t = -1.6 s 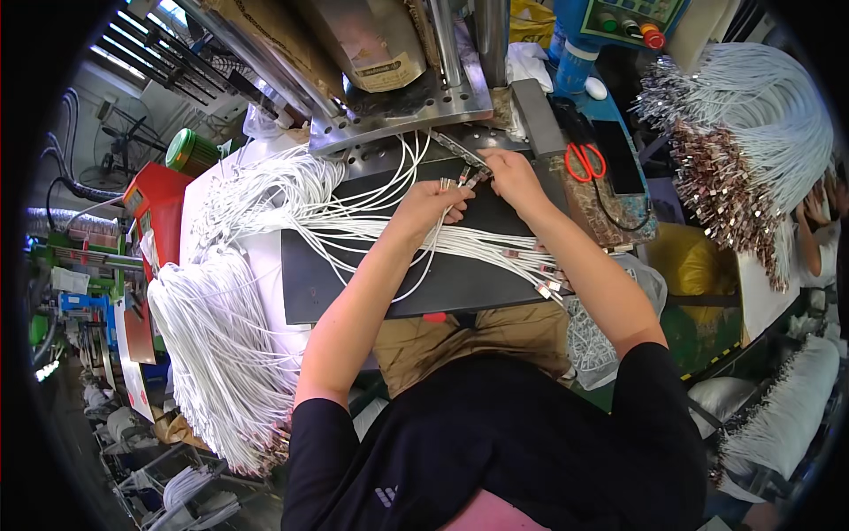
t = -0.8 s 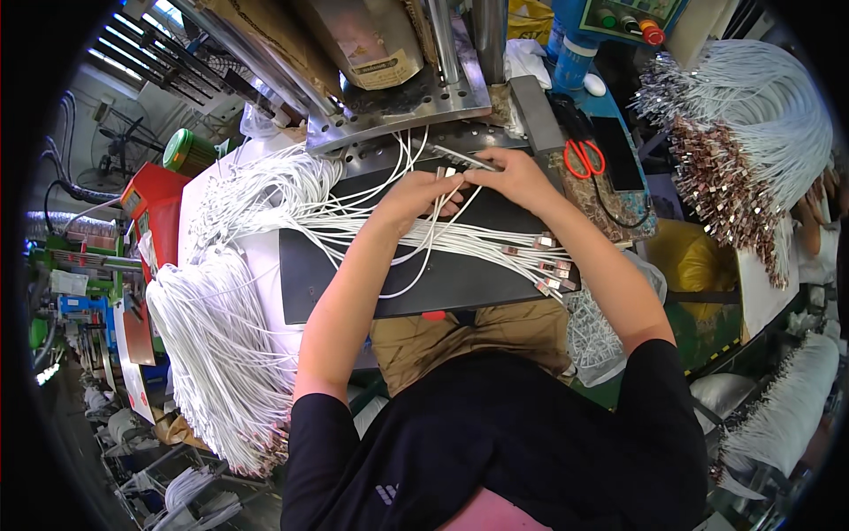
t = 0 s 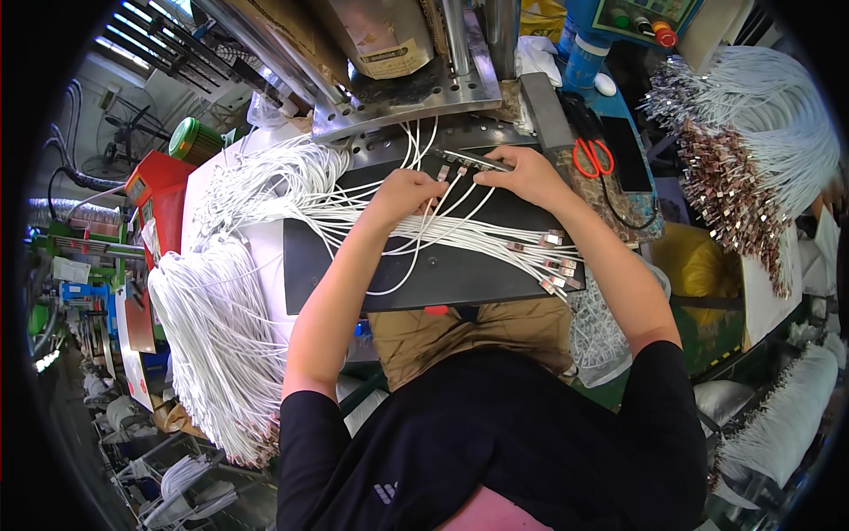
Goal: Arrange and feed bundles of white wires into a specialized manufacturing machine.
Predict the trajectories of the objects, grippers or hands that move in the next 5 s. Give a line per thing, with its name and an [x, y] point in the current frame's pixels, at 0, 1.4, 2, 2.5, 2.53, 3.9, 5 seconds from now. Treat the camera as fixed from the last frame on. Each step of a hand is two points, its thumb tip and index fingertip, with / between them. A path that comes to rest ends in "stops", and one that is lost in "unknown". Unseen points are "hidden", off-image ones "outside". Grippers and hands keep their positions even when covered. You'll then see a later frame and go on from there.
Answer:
set of four white cables: [409, 154] [210, 183] hidden hidden hidden hidden hidden
set of four white cables: [431, 212] [439, 243] [439, 217] [410, 139] [412, 138] [414, 154] [411, 142]
white plastic molding sprue: hidden [416, 105] [444, 150] stops
left hand: [444, 184]/[441, 197] [178, 163]/[197, 157] [463, 233]/[458, 227] [436, 129]/[426, 131] [435, 127]/[425, 129] [411, 119]/[405, 104] [421, 90]/[418, 82]
right hand: [483, 180]/[490, 166] [435, 75]/[443, 60] [496, 170]/[495, 162] [453, 42]/[462, 30] [451, 46]/[459, 35] [448, 63]/[450, 51] [442, 50]/[442, 38]

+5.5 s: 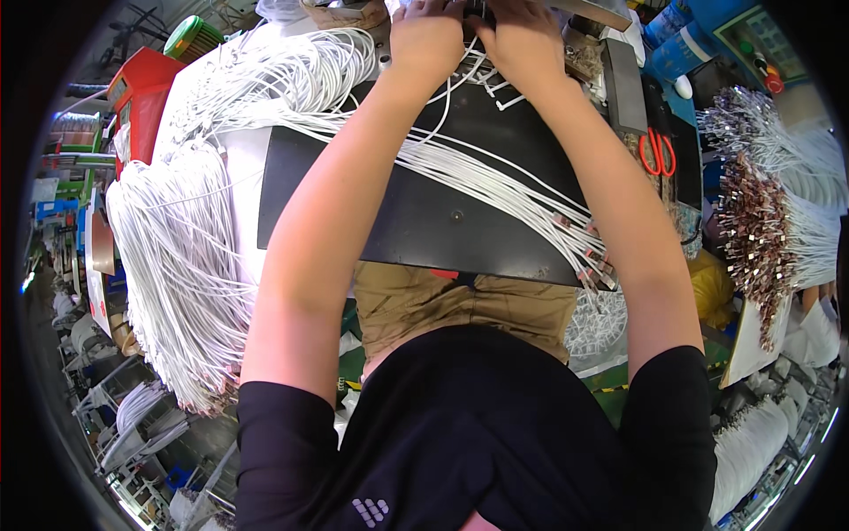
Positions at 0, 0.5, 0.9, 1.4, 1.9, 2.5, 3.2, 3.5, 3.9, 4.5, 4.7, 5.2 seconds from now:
set of four white cables: hidden hidden hidden hidden hidden hidden hidden hidden [466, 231] [447, 228] [465, 149] [469, 149]
bundle of white cables with plugs: [478, 175] [478, 175] [478, 175] [478, 175] [478, 175] [480, 185] [496, 183] [472, 164] [461, 162] [493, 185] [491, 185] [490, 191]
white plastic molding sprue: [488, 80] [488, 80] [488, 80] [488, 80] [488, 80] [687, 275] hidden hidden hidden hidden hidden hidden
left hand: [466, 24]/outside [449, 141]/[446, 141] [347, 259]/[358, 263] [347, 259]/[353, 258] [435, 290]/[449, 307] [356, 146]/[372, 113] [464, 153]/[460, 143] [455, 129]/[445, 127] [520, 208]/[520, 233] [526, 172]/[532, 183] [495, 94]/[503, 100] [498, 107]/[498, 114]
right hand: [476, 25]/outside [612, 108]/[618, 83] [555, 304]/[555, 297] [557, 295]/[564, 276] [503, 317]/[480, 316] [724, 290]/[711, 286] [605, 205]/[616, 182] [527, 157]/[529, 144] [551, 162]/[534, 149] [515, 157]/[490, 140] [542, 156]/[536, 145] [531, 106]/[534, 84]

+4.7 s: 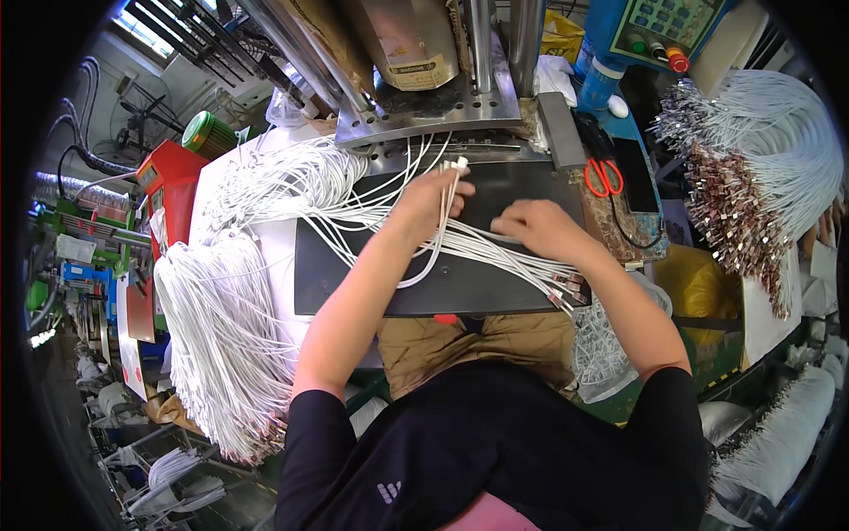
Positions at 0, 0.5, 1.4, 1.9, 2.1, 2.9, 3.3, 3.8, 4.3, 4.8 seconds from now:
metal connector jig bar: [467, 147] [461, 150] [479, 153] [477, 157] [477, 162] [483, 165] [481, 173] [478, 186] stops
set of four white cables: [409, 167] [409, 167] [409, 167] [409, 167] [409, 167] [409, 167] [409, 167] [423, 153] [409, 146] [276, 186]
set of four white cables: [442, 219] [446, 218] [451, 225] [447, 227] [447, 228] [444, 231] [442, 235] [448, 251] stops
left hand: [459, 170]/[467, 173] [464, 180]/[467, 185] [477, 185]/[482, 193] [478, 188]/[480, 202] [482, 188]/[484, 204] [463, 184]/[465, 198] [460, 192]/[462, 205] [447, 132]/[433, 128] [448, 142]/[434, 146] [289, 171]/[287, 170]
right hand: [504, 211]/[500, 203] [493, 171]/[492, 152] [498, 175]/[491, 162] [496, 182]/[490, 166] [492, 185]/[488, 170] [496, 190]/[498, 176] [495, 198]/[494, 183] [484, 129]/[488, 117] [465, 73]/[471, 60] [475, 136]/[477, 114]

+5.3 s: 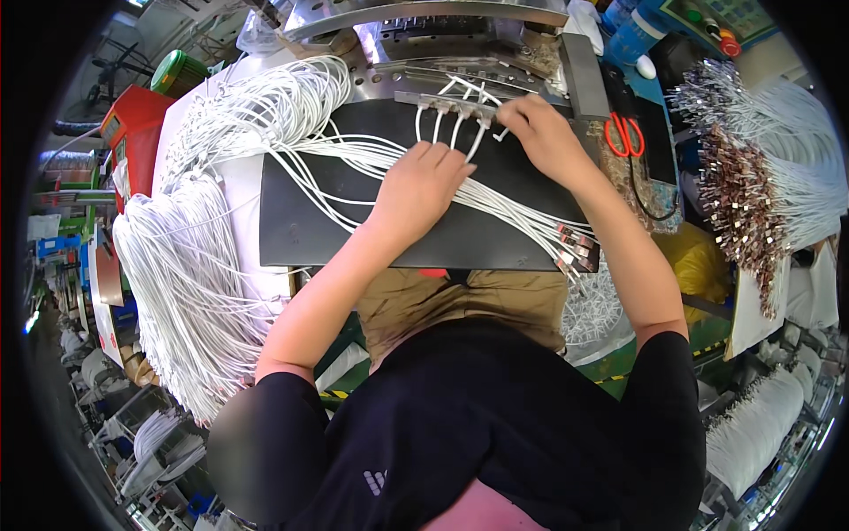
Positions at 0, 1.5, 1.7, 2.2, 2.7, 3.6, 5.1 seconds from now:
set of four white cables: [431, 166] [422, 76] [422, 71] [429, 68] [433, 66] [427, 64] [416, 90]
left hand: [467, 177]/[457, 171] [462, 58]/[449, 70] [462, 40]/[445, 46] [454, 37]/[457, 25] [456, 40]/[456, 29] [456, 29]/[451, 17] [338, 275]/[347, 274]
right hand: [502, 116]/[503, 108] outside outside outside outside outside [544, 296]/[543, 293]

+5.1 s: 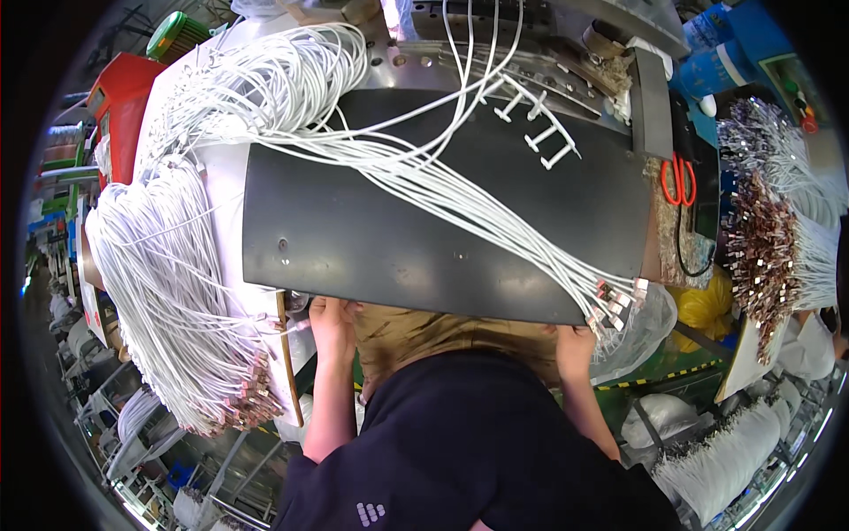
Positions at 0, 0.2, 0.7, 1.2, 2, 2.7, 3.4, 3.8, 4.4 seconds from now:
metal connector jig bar: [537, 81] [537, 81] [537, 81] [537, 81] [537, 81] [537, 81] [537, 81] [517, 81] [537, 114]
set of four white cables: hidden hidden hidden hidden hidden hidden [482, 331] [488, 213] [507, 225]
bundle of white cables with plugs: [458, 203] [458, 203] [458, 203] [458, 203] [517, 207] [525, 198] [568, 323] stops
white plastic molding sprue: [536, 121] [536, 121] [536, 121] [510, 103] hidden hidden hidden hidden hidden
left hand: [333, 286]/[344, 285] [340, 288]/[347, 290] [338, 287]/[349, 289] [474, 280]/[523, 254] [425, 154]/[409, 139] [472, 148]/[450, 147] [539, 245]/[538, 258] [494, 108]/[501, 115] [523, 152]/[518, 160]
right hand: [553, 322]/[553, 318] [560, 319]/[558, 313] [546, 310]/[539, 307] [528, 137]/[532, 118] [655, 284]/[665, 267] [568, 183]/[569, 158] [563, 190]/[540, 172] [552, 129]/[554, 106] [561, 124]/[540, 121]

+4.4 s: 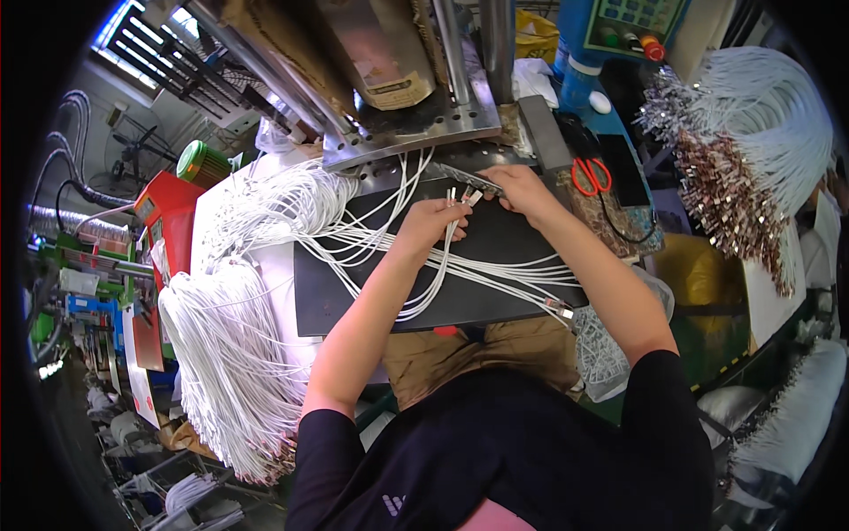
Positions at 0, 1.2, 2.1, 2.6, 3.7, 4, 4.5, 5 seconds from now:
metal connector jig bar: [471, 179] [468, 191] [469, 188] [465, 201] [476, 209] [476, 209] [451, 191] hidden
metal connector jig bar: hidden hidden hidden hidden hidden [422, 161] [439, 172] [439, 172]
set of four white cables: [403, 190] [403, 190] [403, 190] [403, 190] [235, 162] hidden hidden hidden
set of four white cables: [446, 246] [450, 257] [446, 262] [449, 271] [449, 281] [449, 281] [432, 250] [417, 168]
left hand: [466, 207]/[468, 214] [471, 210]/[464, 224] [451, 216]/[443, 230] [455, 220]/[442, 235] [219, 170]/[238, 160] [256, 224]/[270, 243] [467, 260]/[460, 248] [445, 141]/[432, 153]
right hand: [489, 180]/[479, 184] [484, 211]/[483, 194] [484, 210]/[485, 193] [487, 222]/[484, 200] [446, 81]/[459, 69] [460, 152]/[465, 134] [494, 186]/[484, 171] [445, 64]/[463, 53]

